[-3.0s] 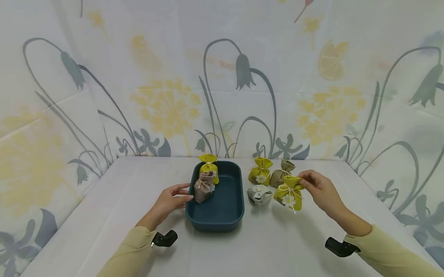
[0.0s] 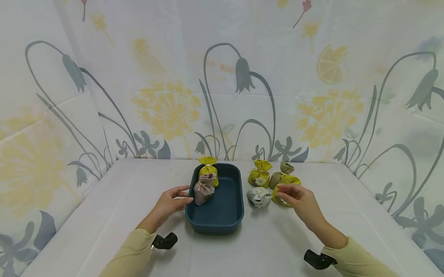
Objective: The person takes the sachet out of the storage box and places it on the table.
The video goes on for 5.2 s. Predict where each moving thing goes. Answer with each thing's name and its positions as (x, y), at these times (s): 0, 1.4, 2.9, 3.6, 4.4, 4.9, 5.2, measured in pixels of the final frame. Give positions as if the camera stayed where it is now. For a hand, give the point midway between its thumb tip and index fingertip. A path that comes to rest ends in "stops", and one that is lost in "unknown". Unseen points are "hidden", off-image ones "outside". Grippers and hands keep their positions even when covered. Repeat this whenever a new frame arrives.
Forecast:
pink sachet: (203, 191) (203, 191) (203, 191) (203, 191) (204, 192) (207, 199) (209, 203)
right hand: (278, 190) (248, 183) (218, 174) (210, 174) (212, 181) (214, 186) (216, 187)

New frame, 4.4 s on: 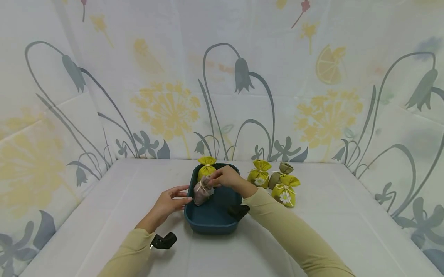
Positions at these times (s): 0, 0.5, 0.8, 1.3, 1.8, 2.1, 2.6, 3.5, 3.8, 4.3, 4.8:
pink sachet: (203, 192) (206, 199) (208, 203) (212, 206) (225, 210) (238, 212) (258, 215) (263, 216) (264, 216) (258, 218) (258, 218)
right hand: (211, 181) (213, 186) (215, 187) (218, 189) (235, 192) (248, 196) (267, 199) (274, 205) (276, 202) (267, 195) (247, 188)

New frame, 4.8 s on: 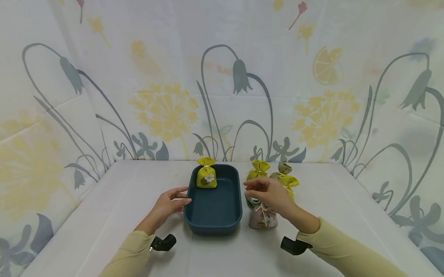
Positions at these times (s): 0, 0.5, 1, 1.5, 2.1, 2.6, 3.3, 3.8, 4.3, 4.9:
yellow sachet with white flower: (206, 175) (206, 175) (206, 175) (206, 175) (206, 175) (206, 176) (206, 178) (206, 181) (208, 188) (215, 197)
right hand: (246, 189) (230, 181) (219, 173) (215, 164) (215, 160) (216, 160) (209, 164) (210, 168) (213, 173) (220, 179)

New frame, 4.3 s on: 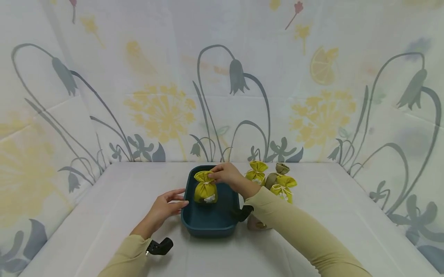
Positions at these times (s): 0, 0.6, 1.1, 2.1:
yellow sachet with white flower: (205, 189) (213, 198) (225, 210) (283, 205)
right hand: (210, 174) (218, 180) (232, 189) (293, 186)

